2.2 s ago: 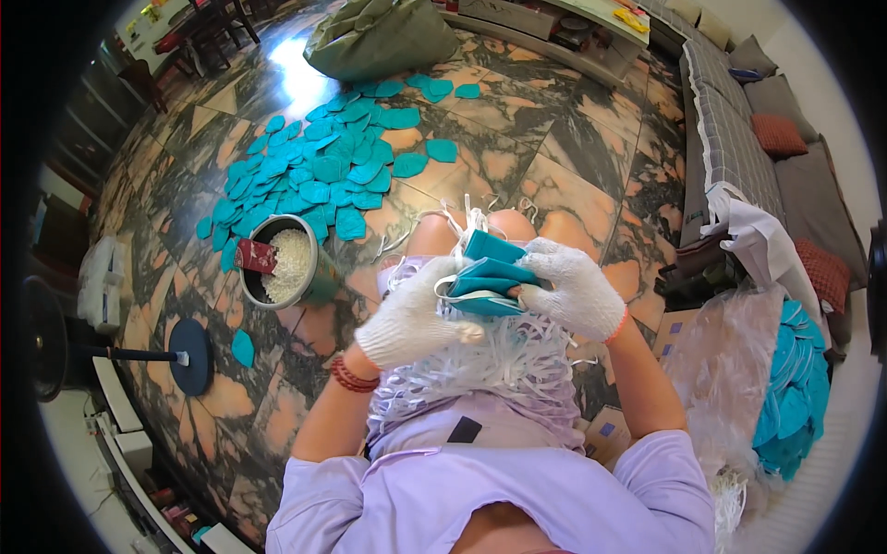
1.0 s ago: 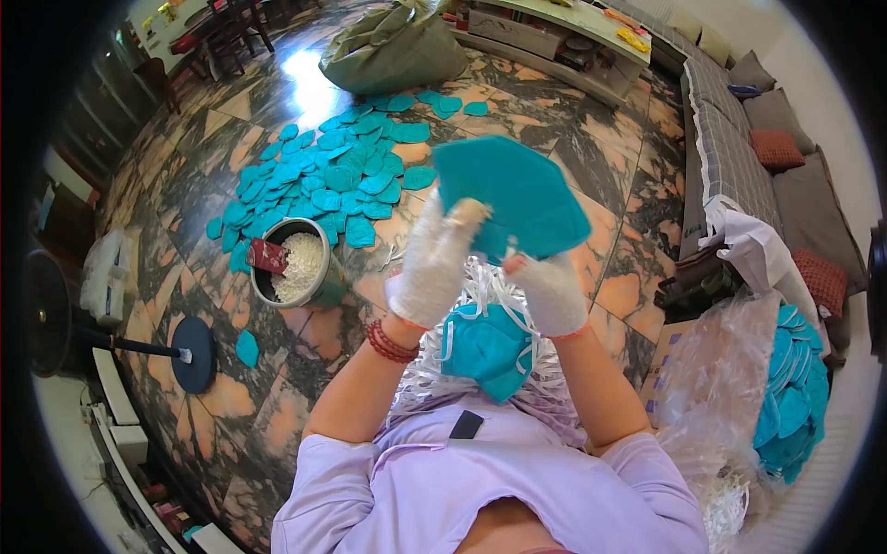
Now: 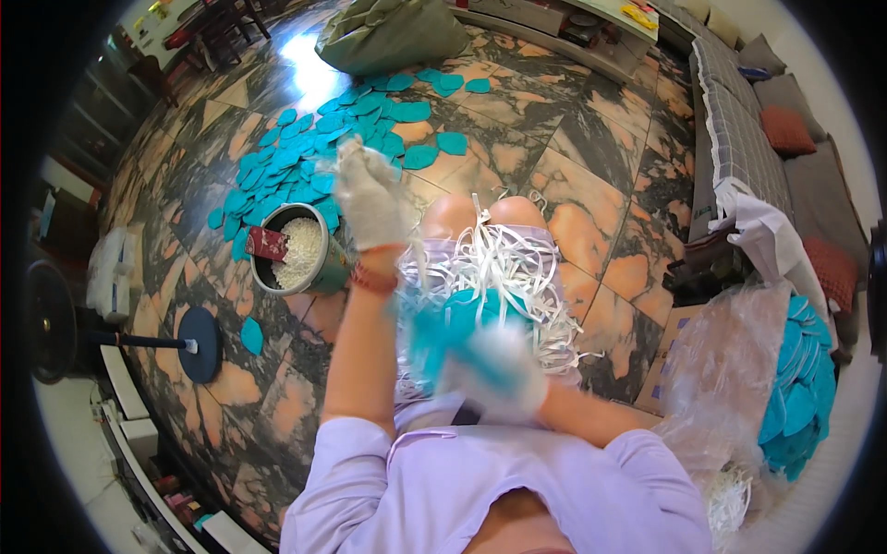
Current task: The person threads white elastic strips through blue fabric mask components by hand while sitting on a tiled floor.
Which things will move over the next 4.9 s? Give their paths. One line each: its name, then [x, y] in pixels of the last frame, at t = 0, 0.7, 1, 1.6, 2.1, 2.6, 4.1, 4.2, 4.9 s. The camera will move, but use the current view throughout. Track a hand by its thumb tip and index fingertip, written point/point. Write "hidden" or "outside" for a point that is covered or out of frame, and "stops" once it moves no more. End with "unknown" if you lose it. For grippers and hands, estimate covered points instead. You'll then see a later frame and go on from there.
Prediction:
small stack of teal masks: [443, 335] [571, 209] [555, 223] [592, 171] [544, 199] [501, 219] [470, 319] [469, 327] [563, 216]
bunch of white elastic strips: [349, 155] [476, 271] [443, 204] [471, 228] [493, 254] [491, 274] [490, 173] [489, 172] [499, 225]
left hand: [341, 151]/[357, 174] [467, 228]/[486, 235] [424, 205]/[450, 215] [510, 232]/[505, 229] [535, 267]/[532, 258] [540, 280]/[498, 214] [486, 174]/[480, 175] [487, 179]/[483, 177] [537, 275]/[519, 224]
right hand: [446, 361]/[450, 338] [586, 226]/[561, 221] [555, 242]/[541, 246] [599, 191]/[573, 185] [550, 215]/[534, 214] [501, 250]/[511, 213] [447, 343]/[459, 338] [447, 350]/[459, 348] [594, 228]/[557, 245]

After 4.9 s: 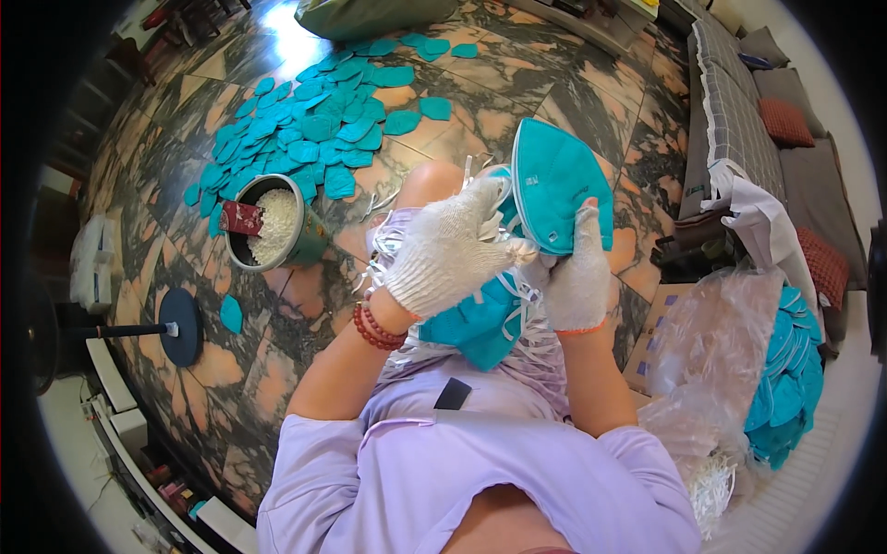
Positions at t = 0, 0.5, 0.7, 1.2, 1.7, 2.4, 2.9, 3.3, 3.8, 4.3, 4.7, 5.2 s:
small stack of teal masks: [559, 187] [542, 197] [489, 281] [585, 178] [552, 176] [366, 68] hidden hidden hidden hidden hidden hidden
pair of teal masks: [477, 324] [477, 324] [477, 324] [477, 324] [477, 324] [477, 324] [476, 308] [474, 292] [467, 246] [477, 260] [459, 278] [494, 211]
bunch of white elastic strips: [488, 194] [470, 174] [478, 189] [470, 297] [470, 297] [470, 297] hidden hidden hidden hidden hidden hidden
left hand: [530, 251]/[511, 194] [463, 186]/[481, 188] [486, 199]/[474, 188] [487, 368]/[511, 307] [450, 270]/[461, 241] [367, 118]/[369, 111] [430, 347]/[452, 313] [430, 285]/[425, 230] [433, 240]/[424, 224] [468, 279]/[459, 238] [451, 249]/[453, 234] [398, 218]/[424, 205]
right hand: [593, 202]/[551, 218] [565, 218]/[530, 228] [455, 307]/[464, 317] [587, 218]/[569, 210] [557, 213]/[515, 211] [520, 264]/[531, 221] [511, 354]/[509, 345] [524, 317]/[522, 306] [518, 310]/[519, 294] [509, 269]/[518, 257] [501, 286]/[506, 267] [553, 237]/[545, 224]

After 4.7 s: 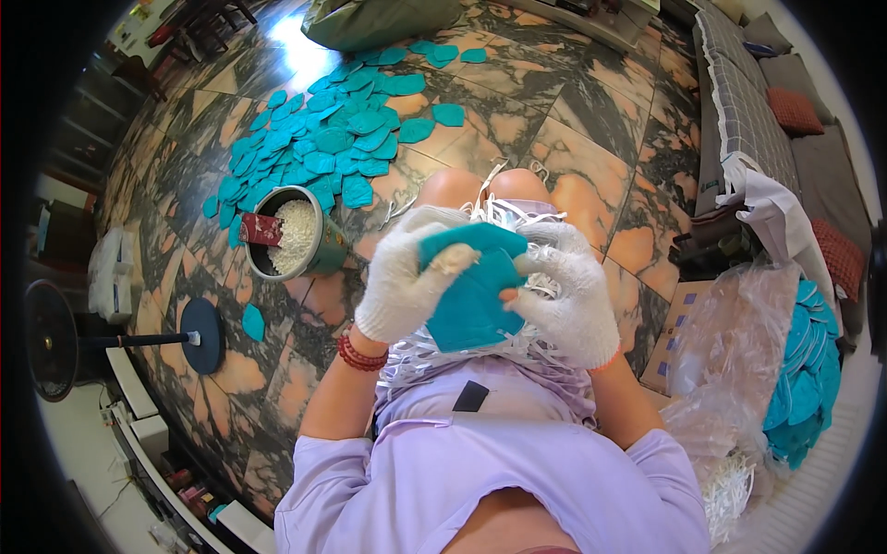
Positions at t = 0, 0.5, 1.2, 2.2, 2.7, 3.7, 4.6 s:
pair of teal masks: [474, 284] [507, 217] [555, 188] [493, 212] [510, 235] [529, 309] [593, 258]
left hand: [465, 256]/[468, 241] [414, 227]/[439, 213] [504, 253]/[506, 262] [481, 271]/[501, 258] [482, 290]/[499, 275] [453, 182]/[441, 198] [514, 228]/[518, 237]
right hand: [517, 291]/[520, 272] [566, 240]/[558, 228] [562, 217]/[558, 209] [532, 235]/[519, 231] [531, 240]/[514, 242] [479, 323]/[485, 307] [559, 305]/[559, 291]

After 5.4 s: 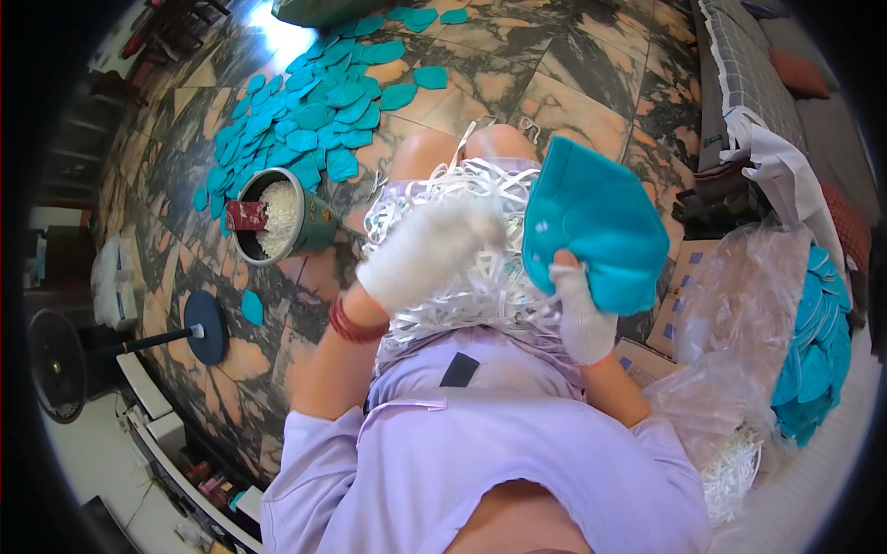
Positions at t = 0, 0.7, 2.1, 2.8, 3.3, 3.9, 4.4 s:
pair of teal masks: [593, 226] [461, 179] [589, 146] [381, 125] hidden hidden hidden
teal folded mask: hidden hidden hidden hidden [447, 202] [460, 227] [461, 236]
teal folded masks with white straps: hidden hidden hidden hidden [472, 208] [474, 224] [475, 237]
left hand: [491, 241]/[492, 246] [423, 200]/[425, 180] [434, 262]/[443, 213] [371, 136]/[369, 133] [409, 172]/[401, 165] [445, 227]/[447, 223] [453, 244]/[456, 238]
right hand: [546, 272]/[545, 252] [538, 248]/[562, 220] [581, 202]/[583, 194] [543, 166]/[544, 174] [501, 188]/[504, 190] [492, 239]/[496, 227] [487, 241]/[485, 234]

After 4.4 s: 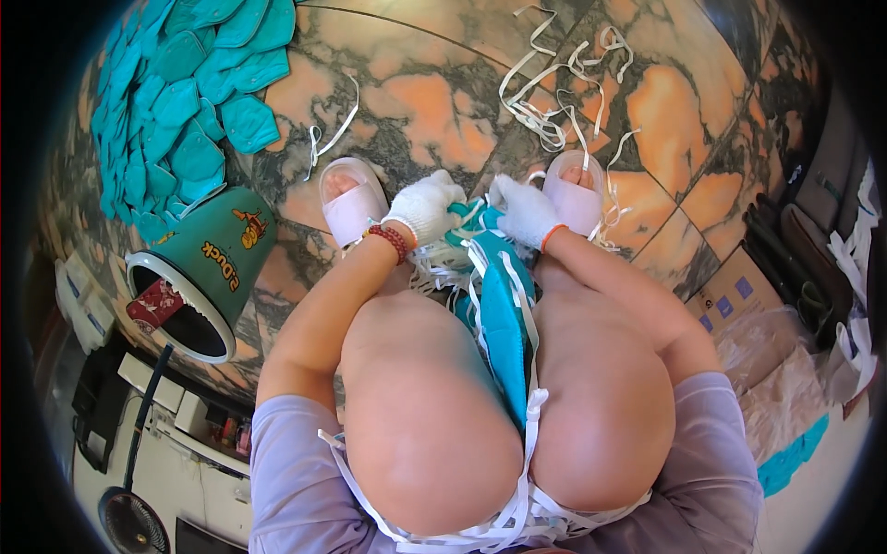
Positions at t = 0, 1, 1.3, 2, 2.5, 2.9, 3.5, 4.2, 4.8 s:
teal folded mask: [464, 216] [420, 142] [400, 154] [375, 158] [412, 172] [446, 174] [424, 159] [448, 110] [503, 45]
teal folded mask: hidden hidden hidden [497, 293] [545, 258] [531, 264] [522, 179] [502, 173] [526, 54]
teal folded masks with white straps: [485, 219] [470, 228] [485, 184] [525, 96] stops
left hand: [451, 226]/[455, 208] [410, 150]/[400, 133] [386, 159]/[379, 142] [363, 170]/[353, 159] [404, 184]/[391, 171] [429, 184]/[421, 178] [411, 172]/[404, 166] [412, 127]/[414, 109] [499, 128]/[502, 126]
right hand: [503, 215]/[500, 201] [500, 223]/[489, 215] [526, 191]/[521, 180] [492, 235]/[501, 226] [570, 199]/[493, 228] [573, 318]/[485, 230] [493, 210]/[481, 172] [567, 164]/[559, 132] [584, 67]/[584, 39]

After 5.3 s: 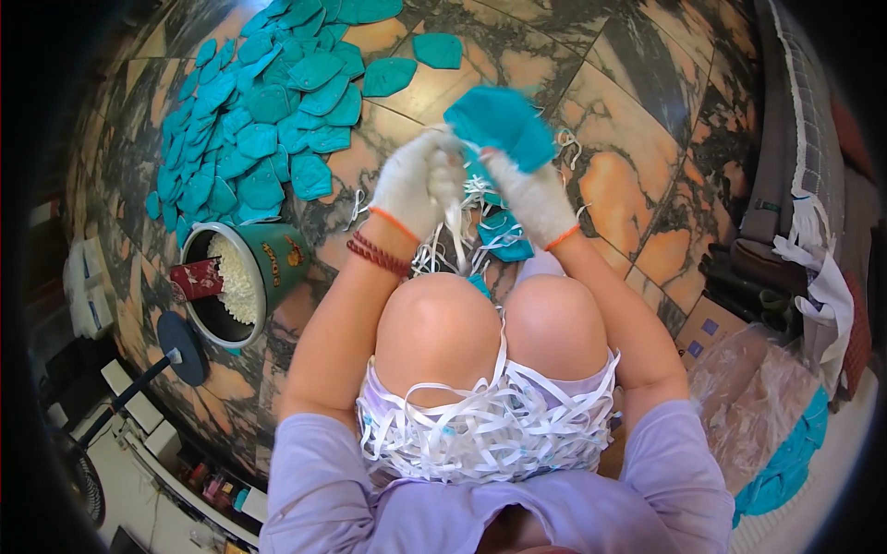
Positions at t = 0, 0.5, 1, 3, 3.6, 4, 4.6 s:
teal folded mask: [496, 125] [488, 145] [475, 139] [300, 69] hidden hidden hidden
teal folded mask: [503, 129] [491, 148] [480, 143] [306, 71] hidden hidden hidden
teal folded masks with white straps: [499, 174] [499, 174] [499, 174] [499, 174] [496, 188] [502, 195] [503, 196]
left hand: [452, 145]/[446, 154] [477, 209]/[463, 190] [455, 152]/[458, 151] [409, 178]/[412, 173] [468, 191]/[461, 180] [482, 200]/[472, 199] [479, 196]/[472, 176]
right hand: [483, 152]/[481, 153] [488, 172]/[492, 170] [487, 164]/[491, 155] [521, 181]/[518, 170] [520, 197]/[515, 176] [518, 207]/[520, 196] [530, 209]/[535, 175]

